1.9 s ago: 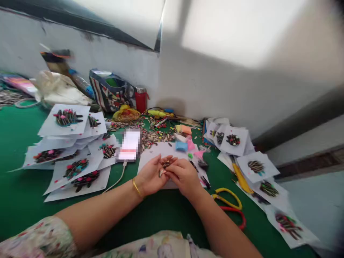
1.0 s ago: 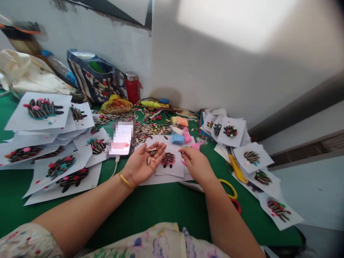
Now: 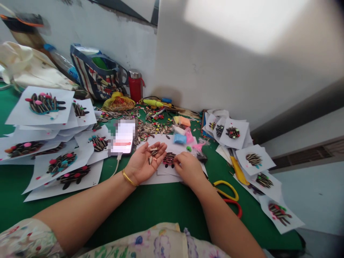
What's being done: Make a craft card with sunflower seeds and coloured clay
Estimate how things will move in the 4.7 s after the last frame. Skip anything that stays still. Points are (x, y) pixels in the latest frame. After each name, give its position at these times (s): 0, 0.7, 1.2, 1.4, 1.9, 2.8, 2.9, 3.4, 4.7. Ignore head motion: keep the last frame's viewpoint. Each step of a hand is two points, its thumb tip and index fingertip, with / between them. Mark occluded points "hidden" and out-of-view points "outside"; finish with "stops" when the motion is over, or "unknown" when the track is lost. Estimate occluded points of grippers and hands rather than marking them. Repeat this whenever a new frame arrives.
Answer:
handful of sunflower seeds: (153, 155) (154, 156) (159, 169) (160, 170) (153, 154) (154, 157) (155, 157) (158, 158) hidden
left hand: (149, 144)/(158, 143) (150, 143)/(160, 143) (159, 147)/(175, 152) (160, 148)/(177, 153) (150, 143)/(160, 143) (152, 145)/(161, 145) unknown
right hand: (176, 162)/(174, 163) (174, 160)/(173, 161) (168, 163)/(163, 160) (168, 165)/(163, 165) (185, 155)/(180, 153) (179, 159)/(177, 160) (179, 159)/(177, 160) (174, 159)/(170, 157) (184, 156)/(181, 155)

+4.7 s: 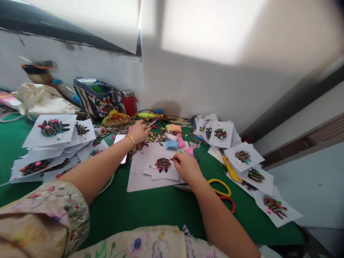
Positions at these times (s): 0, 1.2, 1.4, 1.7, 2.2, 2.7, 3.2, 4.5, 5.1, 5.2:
small lump of green clay: hidden hidden hidden hidden hidden hidden hidden (182, 151) (161, 161) (161, 161)
right hand: (176, 160)/(173, 160) (172, 164)/(171, 166) (172, 164)/(171, 166) (171, 164)/(171, 166) (174, 164)/(172, 165) (173, 164)/(172, 165) (179, 157)/(178, 159) (183, 151)/(183, 150) (162, 165)/(161, 164) (161, 166)/(161, 163)

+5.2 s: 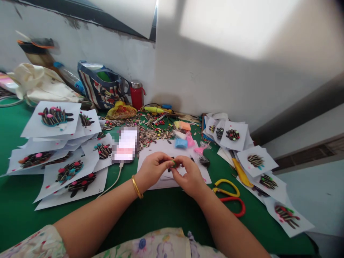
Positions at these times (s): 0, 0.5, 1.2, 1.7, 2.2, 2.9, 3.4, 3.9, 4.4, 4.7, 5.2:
small lump of green clay: (174, 161) (173, 164) (174, 165) (175, 162) (175, 163) (175, 160) (174, 159) (176, 158) (177, 158) (179, 157) (176, 159)
left hand: (173, 162)/(172, 164) (173, 164)/(170, 168) (173, 166)/(172, 169) (173, 163)/(172, 165) (173, 163)/(171, 167) (171, 160)/(173, 159) (171, 160)/(172, 159) (171, 158)/(173, 159) (168, 153)/(171, 151) (166, 149)/(167, 157) (171, 155)/(167, 166)
right hand: (173, 166)/(172, 163) (174, 167)/(171, 164) (177, 168)/(173, 168) (181, 164)/(178, 162) (178, 164)/(174, 160) (178, 164)/(174, 160) (179, 164)/(175, 163) (180, 162)/(176, 159) (180, 162)/(176, 157) (183, 160)/(176, 156) (177, 164)/(171, 158)

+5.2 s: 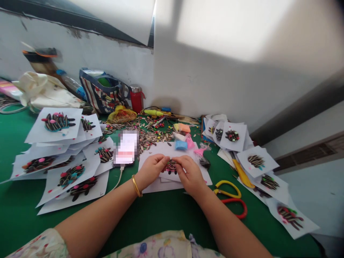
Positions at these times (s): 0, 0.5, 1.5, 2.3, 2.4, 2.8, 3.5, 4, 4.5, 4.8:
white charging cable: (117, 183) (117, 183) (117, 183) (117, 183) (117, 183) (117, 183) (117, 183) (117, 183) (109, 184) (105, 189)
left hand: (171, 157)/(167, 168) (169, 161)/(169, 165) (167, 167)/(168, 167) (173, 167)/(177, 164) (173, 166)/(176, 166) (173, 167)/(177, 163) (177, 169)/(178, 163) (120, 208)/(114, 219) (104, 199)/(97, 209) (143, 190)/(137, 202)
right hand: (177, 166)/(171, 160) (177, 164)/(175, 164) (172, 168)/(169, 167) (177, 168)/(176, 151) (176, 169)/(174, 152) (176, 169)/(175, 151) (179, 167)/(175, 152) (177, 169)/(174, 153) (177, 169)/(172, 154) (174, 169)/(172, 166)

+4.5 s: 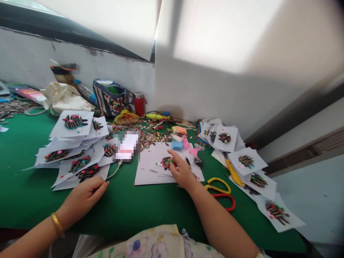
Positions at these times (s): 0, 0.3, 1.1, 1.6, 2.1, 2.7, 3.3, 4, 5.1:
left hand: (109, 186)/(102, 194) (141, 178)/(136, 189) (168, 160)/(170, 159) (168, 161)/(169, 163) (169, 161)/(168, 166) (167, 165)/(167, 166) (168, 159)/(167, 160) (168, 160)/(168, 164) (170, 164)/(168, 165)
right hand: (171, 164)/(167, 151) (168, 164)/(167, 161) (170, 163)/(168, 161) (172, 164)/(168, 163) (171, 165)/(169, 163) (172, 164)/(171, 163) (174, 159)/(169, 157) stops

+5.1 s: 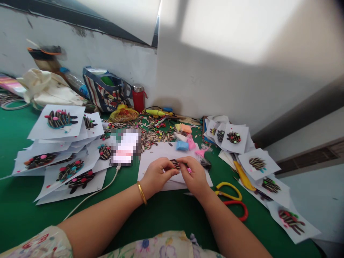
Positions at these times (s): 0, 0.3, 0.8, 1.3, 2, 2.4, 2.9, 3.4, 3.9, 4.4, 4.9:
small lump of green clay: (179, 167) (178, 166) (178, 166) (173, 163) (176, 162) (177, 165) (174, 163) stops
left hand: (177, 170)/(175, 171) (176, 167)/(178, 167) (177, 167)/(175, 170) (174, 163)/(173, 166) (173, 163)/(175, 166) (176, 166)/(172, 170) (171, 159)/(172, 164) (171, 160)/(171, 166) (166, 163)/(167, 163) stops
right hand: (182, 165)/(176, 162) (182, 165)/(176, 162) (182, 165)/(176, 162) (181, 165)/(176, 161) (182, 163)/(178, 161) (183, 163)/(177, 159) (184, 163)/(178, 158) (177, 165)/(174, 163) (175, 162)/(171, 161) (175, 162)/(171, 162) (179, 160)/(174, 154)

